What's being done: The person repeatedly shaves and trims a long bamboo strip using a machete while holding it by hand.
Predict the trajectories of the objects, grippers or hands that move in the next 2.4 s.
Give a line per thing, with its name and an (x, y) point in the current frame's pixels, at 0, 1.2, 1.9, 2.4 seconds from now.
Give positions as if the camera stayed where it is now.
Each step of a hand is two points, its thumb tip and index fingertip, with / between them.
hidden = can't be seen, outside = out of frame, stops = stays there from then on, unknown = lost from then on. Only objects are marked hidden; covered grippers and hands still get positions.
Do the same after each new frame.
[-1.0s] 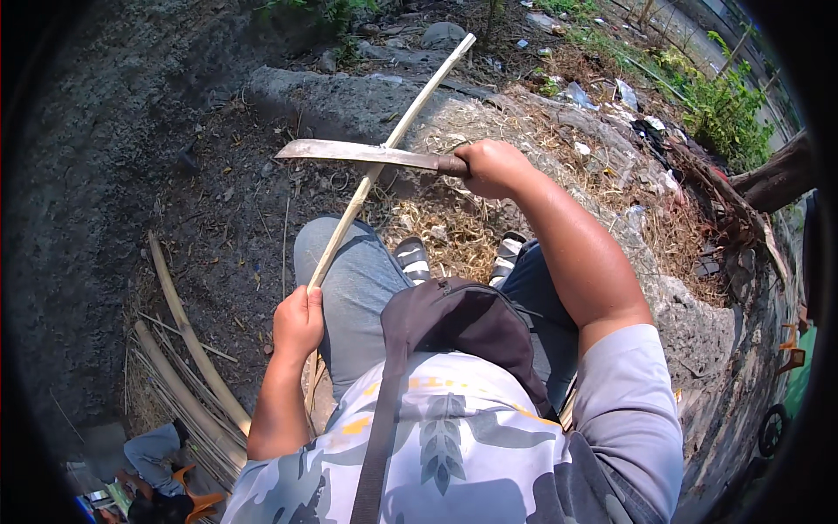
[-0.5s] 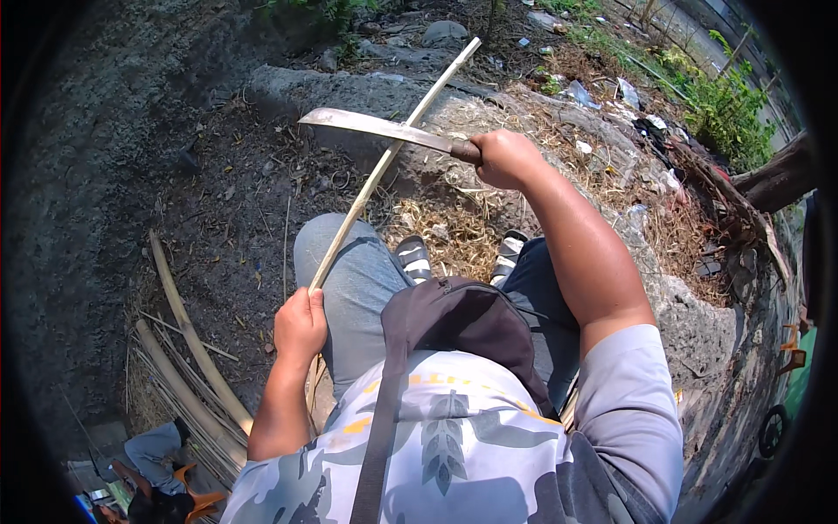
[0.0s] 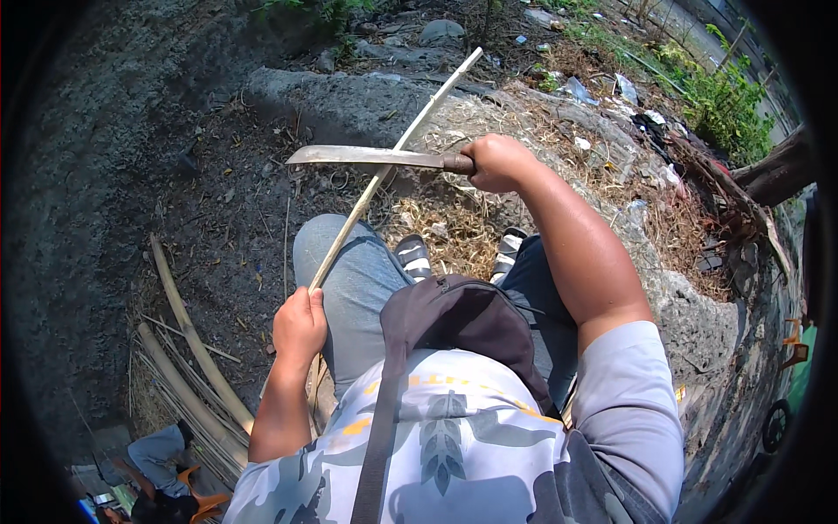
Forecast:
machete with a brown handle: (384, 156) (351, 196) (388, 147) (377, 178)
right hand: (481, 176)/(471, 168) (450, 202)/(445, 193) (478, 180)/(472, 171) (470, 190)/(465, 178)

